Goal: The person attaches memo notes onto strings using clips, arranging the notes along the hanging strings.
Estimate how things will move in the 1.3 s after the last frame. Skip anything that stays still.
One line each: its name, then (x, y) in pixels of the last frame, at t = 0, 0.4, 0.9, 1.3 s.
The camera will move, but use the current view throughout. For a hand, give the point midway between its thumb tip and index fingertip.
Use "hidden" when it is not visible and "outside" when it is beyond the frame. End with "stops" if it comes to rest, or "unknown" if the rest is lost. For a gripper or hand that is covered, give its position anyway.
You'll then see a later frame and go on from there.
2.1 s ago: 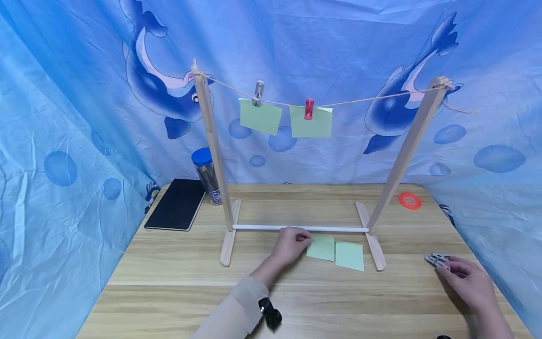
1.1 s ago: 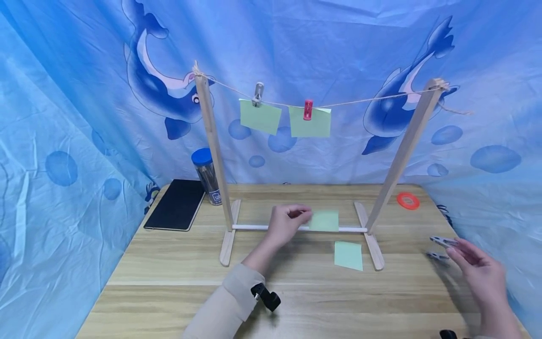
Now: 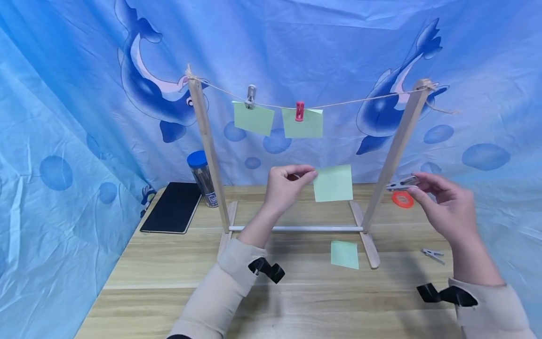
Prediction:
green memo note: (333, 184) (338, 168) (343, 154) (343, 145)
gray clothespin: (402, 185) (395, 163) (387, 129) (372, 112)
left hand: (312, 171) (317, 154) (320, 139) (319, 130)
right hand: (411, 183) (403, 161) (394, 124) (378, 106)

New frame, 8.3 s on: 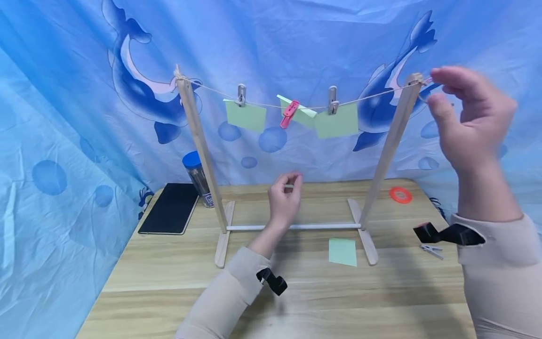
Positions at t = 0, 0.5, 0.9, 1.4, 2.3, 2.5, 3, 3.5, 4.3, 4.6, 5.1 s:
green memo note: (342, 251) (342, 251) (342, 251) (342, 251) (346, 257) (344, 260) (342, 260) (340, 247) (332, 227) (335, 211) (341, 194)
gray clothespin: (432, 250) (432, 250) (432, 250) (432, 250) (429, 251) (426, 251) (423, 250) (430, 246) (433, 232) (430, 221) (428, 192)
left hand: (297, 176) (321, 235) (326, 243) (333, 250) (331, 246) (331, 248) (329, 248) (328, 236) (323, 210) (325, 194) (328, 175)
right hand: (429, 82) (432, 173) (431, 209) (437, 235) (439, 255) (437, 254) (430, 257) (436, 252) (437, 234) (437, 217) (438, 189)

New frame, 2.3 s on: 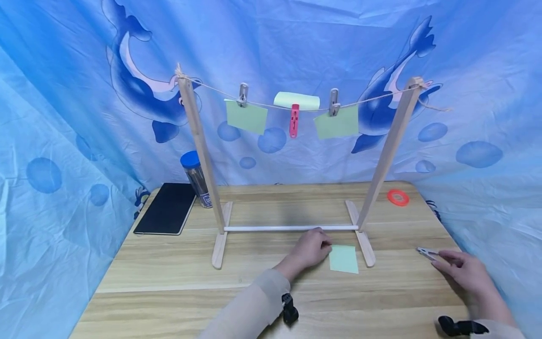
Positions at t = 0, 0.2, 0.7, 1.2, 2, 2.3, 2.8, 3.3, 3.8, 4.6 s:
green memo note: (344, 259) (343, 262) (341, 262) (339, 249) (331, 228) (334, 212) (341, 195) (353, 178) (370, 153) (383, 132)
gray clothespin: (427, 253) (424, 253) (421, 252) (428, 249) (431, 234) (429, 222) (429, 194) (424, 162) (423, 118) (414, 78)
left hand: (329, 248) (329, 250) (327, 250) (326, 238) (322, 211) (324, 195) (328, 176) (336, 158) (350, 133) (360, 114)
right hand: (436, 257) (434, 256) (427, 259) (433, 254) (434, 236) (435, 220) (436, 192) (428, 159) (426, 111) (412, 68)

